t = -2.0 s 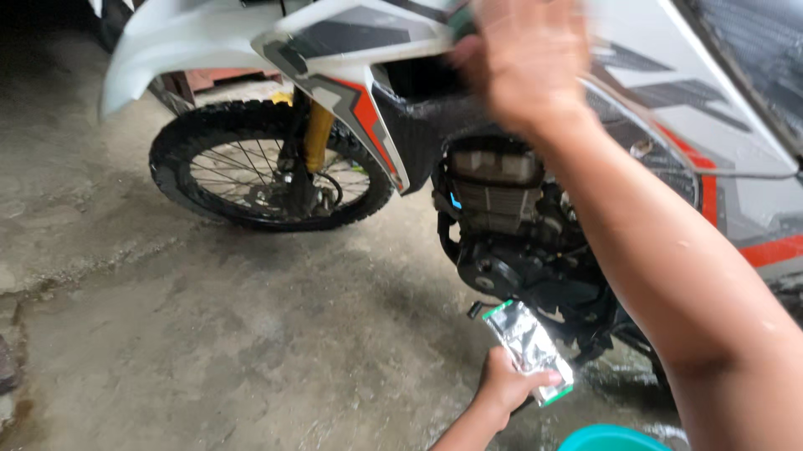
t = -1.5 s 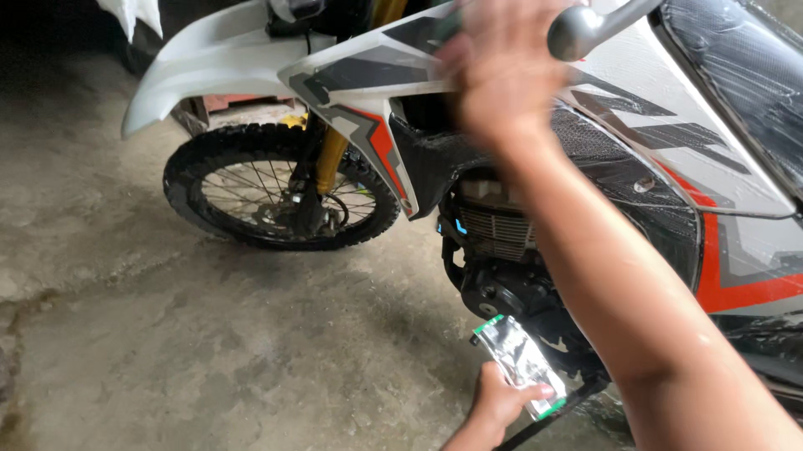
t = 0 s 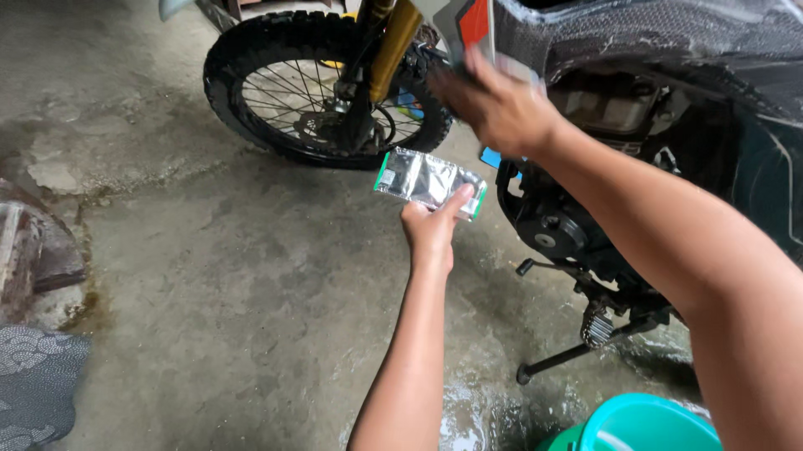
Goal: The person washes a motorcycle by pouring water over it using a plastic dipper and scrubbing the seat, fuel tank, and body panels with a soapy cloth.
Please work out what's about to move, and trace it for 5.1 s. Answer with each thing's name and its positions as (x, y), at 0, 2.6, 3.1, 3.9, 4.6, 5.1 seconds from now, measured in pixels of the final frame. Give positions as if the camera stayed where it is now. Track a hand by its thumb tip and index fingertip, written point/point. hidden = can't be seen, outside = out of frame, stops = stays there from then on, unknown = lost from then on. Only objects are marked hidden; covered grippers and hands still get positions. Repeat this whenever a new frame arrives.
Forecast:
silver foil sachet strip with green ends: (430, 183) (709, 362) (741, 383) (635, 345) (636, 346) (670, 378)
soapy multicolored cloth: (470, 73) outside outside outside outside outside
left hand: (469, 191)/(455, 178) (725, 412)/(722, 397) (763, 441)/(753, 422) (661, 386)/(653, 366) (661, 389)/(656, 371) (696, 427)/(691, 406)
right hand: (470, 117)/(439, 86) outside outside outside outside outside

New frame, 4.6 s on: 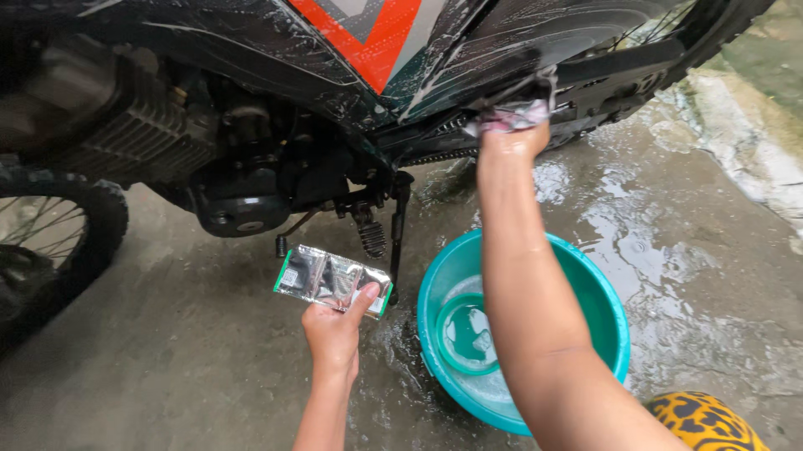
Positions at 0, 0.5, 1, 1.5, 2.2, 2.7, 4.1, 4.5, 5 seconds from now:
silver foil sachet strip with green ends: (334, 281) (369, 279) (375, 277) (366, 273) (356, 277) (363, 270) (338, 278) (309, 289) (301, 285)
soapy multicolored cloth: (514, 110) (530, 96) (508, 127) (526, 81) (498, 98) (442, 134) (416, 142) (423, 161) (430, 139)
silver folding passenger footpeg: (468, 140) (468, 140) (468, 140) (468, 140) (468, 140) (444, 169) (482, 165) stops
left hand: (376, 290)/(366, 278) (411, 291)/(401, 278) (419, 290)/(408, 278) (409, 283)/(400, 273) (397, 288)/(387, 275) (403, 281)/(395, 270) (381, 285)/(371, 276) (352, 288)/(340, 281) (344, 286)/(331, 278)
right hand: (568, 89)/(545, 68) (523, 95)/(535, 76) (504, 131)/(515, 120) (578, 64)/(549, 46) (530, 64)/(503, 50) (460, 119)/(446, 130) (433, 118)/(452, 118) (400, 172)/(423, 143) (407, 126)/(414, 113)

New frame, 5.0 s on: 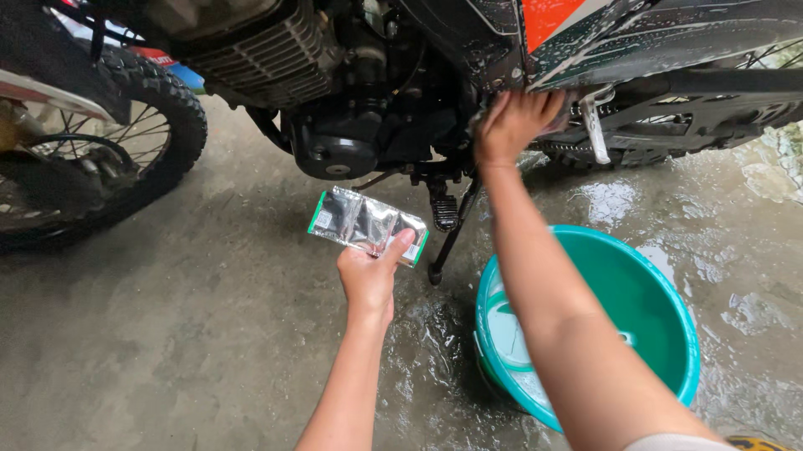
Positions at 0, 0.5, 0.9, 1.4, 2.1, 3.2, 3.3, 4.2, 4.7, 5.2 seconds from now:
silver foil sachet strip with green ends: (368, 225) (360, 227) (364, 235) (372, 229) (392, 229) (423, 223) (430, 221) (477, 217) (512, 223) (509, 225)
soapy multicolored cloth: (517, 110) (518, 119) (453, 128) (497, 155) (460, 155) (666, 72) (584, 99) (633, 76) (572, 103) (763, 79)
left hand: (409, 235)/(397, 226) (401, 235)/(390, 227) (406, 241)/(396, 234) (413, 239)/(403, 228) (433, 242)/(422, 232) (462, 243)/(454, 233) (465, 244)/(458, 235) (512, 241)/(506, 239) (550, 239)/(539, 231) (546, 238)/(534, 232)
right hand: (497, 92)/(507, 80) (483, 131)/(509, 97) (451, 139)/(418, 118) (483, 186)/(468, 170) (492, 135)/(484, 123) (723, 36)/(689, 12) (648, 43)/(619, 28) (700, 33)/(660, 14) (616, 66)/(601, 66) outside/(761, 62)

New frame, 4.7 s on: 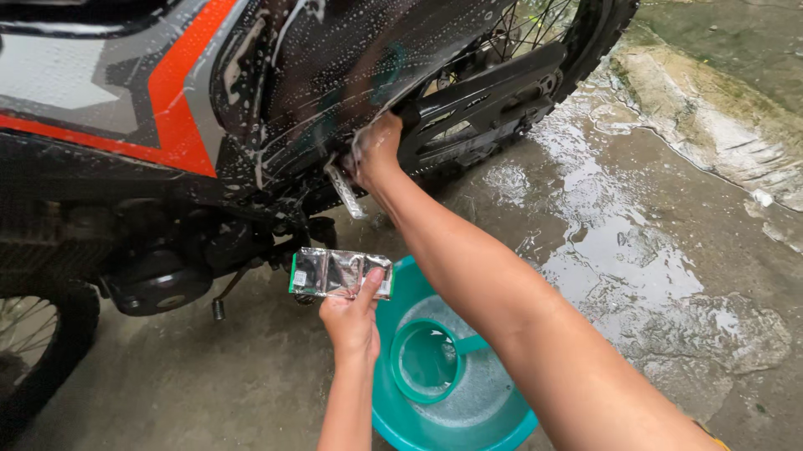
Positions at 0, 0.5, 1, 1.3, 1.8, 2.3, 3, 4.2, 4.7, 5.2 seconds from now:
silver foil sachet strip with green ends: (341, 274) (350, 273) (362, 267) (379, 256) (361, 273) (351, 277) (346, 274) (352, 273) (349, 272) (359, 265)
soapy multicolored cloth: (360, 148) (483, 73) (520, 51) (443, 80) (445, 70) (433, 79) (499, 63) (503, 56) (499, 58) (457, 130)
left hand: (378, 272)/(370, 268) (385, 268)/(376, 266) (397, 260)/(387, 257) (415, 255)/(408, 254) (397, 271)/(390, 268) (384, 280)/(379, 282) (375, 281)/(371, 279) (381, 277)/(375, 276) (378, 278)/(373, 277) (387, 275)/(381, 273)
right hand: (377, 107)/(362, 114) (500, 51)/(475, 62) (502, 41)/(507, 31) (441, 111)/(437, 84) (448, 82)/(443, 66) (441, 102)/(437, 74) (482, 62)/(485, 46) (494, 60)/(496, 40) (494, 66)/(504, 56) (453, 148)/(456, 127)

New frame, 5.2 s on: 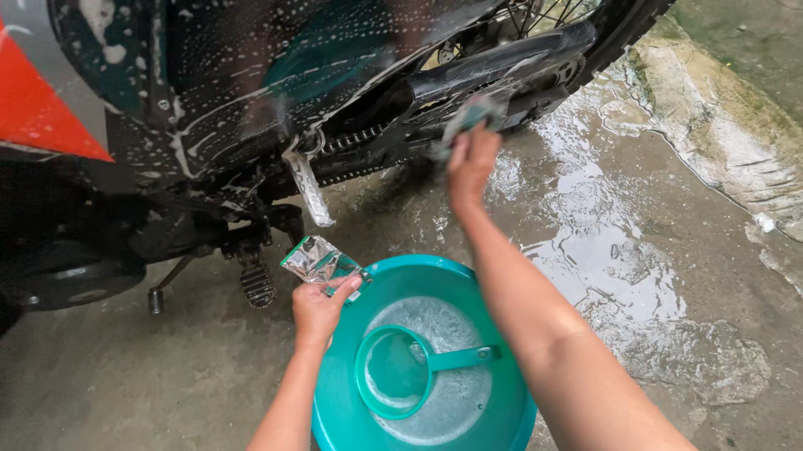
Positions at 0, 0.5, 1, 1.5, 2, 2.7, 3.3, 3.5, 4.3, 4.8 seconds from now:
silver foil sachet strip with green ends: (325, 266) (323, 279) (319, 281) (321, 274) (319, 275) (321, 272) (317, 266) (325, 266) (291, 268) (314, 272)
soapy multicolored cloth: (469, 123) (410, 164) (460, 144) (511, 140) (508, 104) (520, 113) (454, 145) (412, 161) (339, 169) (396, 166)
left hand: (357, 282)/(350, 278) (356, 292)/(348, 287) (353, 294)/(346, 288) (355, 288)/(347, 285) (353, 286)/(346, 289) (354, 285)/(348, 282) (353, 283)/(347, 280) (357, 282)/(352, 279) (324, 273)/(320, 270) (341, 282)/(340, 278)
right hand: (460, 143)/(469, 119) (437, 159)/(432, 134) (453, 150)/(454, 134) (524, 149)/(522, 122) (515, 119)/(506, 92) (515, 125)/(514, 104) (453, 154)/(460, 147) (419, 168)/(433, 160) (353, 165)/(349, 162) (402, 167)/(398, 160)

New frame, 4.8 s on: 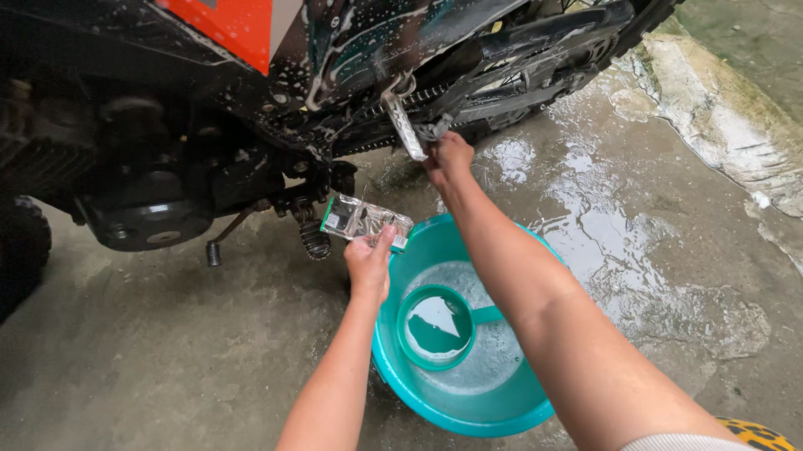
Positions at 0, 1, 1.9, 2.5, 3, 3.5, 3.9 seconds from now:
silver foil sachet strip with green ends: (366, 222) (437, 219) (419, 229) (410, 233) (440, 261) (435, 269) (459, 279)
soapy multicolored cloth: (435, 134) (473, 189) (440, 222) (425, 229) (455, 261) (457, 278) (482, 286)
left hand: (391, 231)/(389, 229) (452, 227)/(458, 225) (437, 236)/(442, 238) (426, 235)/(435, 235) (449, 270)/(454, 272) (443, 278)/(462, 269) (467, 281)/(484, 286)
right hand: (440, 135)/(437, 129) (492, 162)/(474, 170) (454, 214)/(466, 205) (432, 232)/(435, 231) (463, 220)/(497, 224) (493, 192)/(495, 219) (518, 215)/(512, 247)

